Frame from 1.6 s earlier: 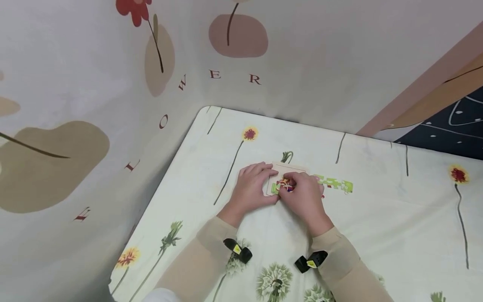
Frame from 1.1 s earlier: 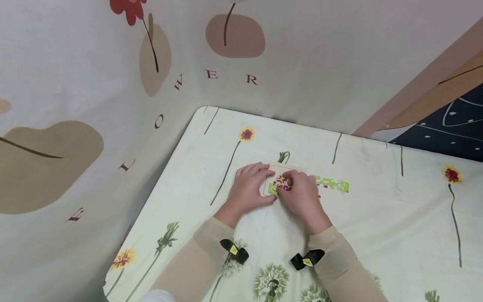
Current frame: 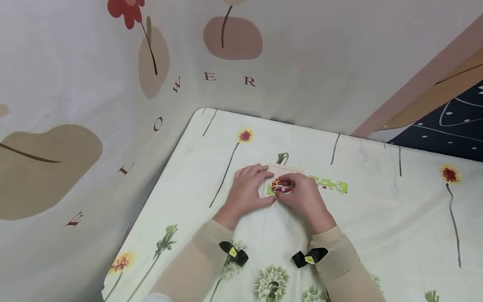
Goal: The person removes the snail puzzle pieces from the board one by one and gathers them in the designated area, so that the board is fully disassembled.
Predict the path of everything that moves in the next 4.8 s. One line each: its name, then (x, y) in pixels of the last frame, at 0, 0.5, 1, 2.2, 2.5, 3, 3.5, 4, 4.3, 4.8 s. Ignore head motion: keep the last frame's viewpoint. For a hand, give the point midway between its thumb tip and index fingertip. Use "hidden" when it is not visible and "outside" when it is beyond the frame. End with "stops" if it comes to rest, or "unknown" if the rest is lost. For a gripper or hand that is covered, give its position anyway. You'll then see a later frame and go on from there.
red and yellow snail shell puzzle piece: (278, 185) (281, 180) (306, 184) (328, 198) stops
right hand: (271, 187) (275, 181) (299, 187) (323, 201) (322, 202) (311, 197) (295, 195) (291, 191) stops

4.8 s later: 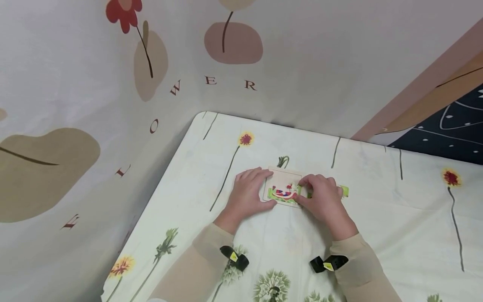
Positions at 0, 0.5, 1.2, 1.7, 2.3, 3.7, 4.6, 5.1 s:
snail face puzzle edge piece: (293, 188) (293, 188) (322, 191) (345, 205) (341, 204) hidden (343, 206) (343, 206)
right hand: (292, 192) (290, 191) (319, 195) (348, 207) (340, 205) (322, 197) (267, 192) (266, 191)

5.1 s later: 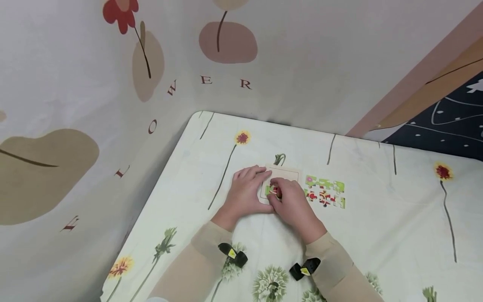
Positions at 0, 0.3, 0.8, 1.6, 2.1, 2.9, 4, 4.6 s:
green snail tail puzzle corner piece: (270, 190) (270, 191) (271, 190) (270, 189) (272, 192) (307, 206) hidden hidden
right hand: (264, 189) (263, 189) (263, 189) (262, 189) (263, 193) (298, 211) (278, 200) (276, 194)

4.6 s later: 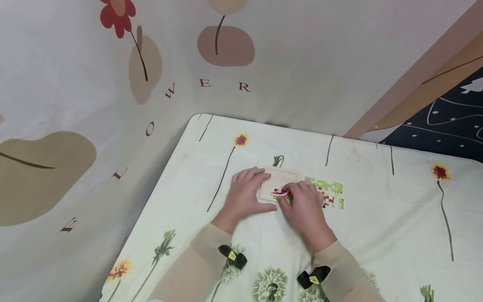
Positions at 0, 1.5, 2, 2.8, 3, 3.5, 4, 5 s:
purple and red striped puzzle piece: (280, 193) (273, 193) (271, 195) (323, 206) (325, 211) (323, 211) hidden hidden
right hand: (275, 195) (267, 196) (265, 197) (319, 211) (321, 215) (315, 212) (292, 198) (281, 197)

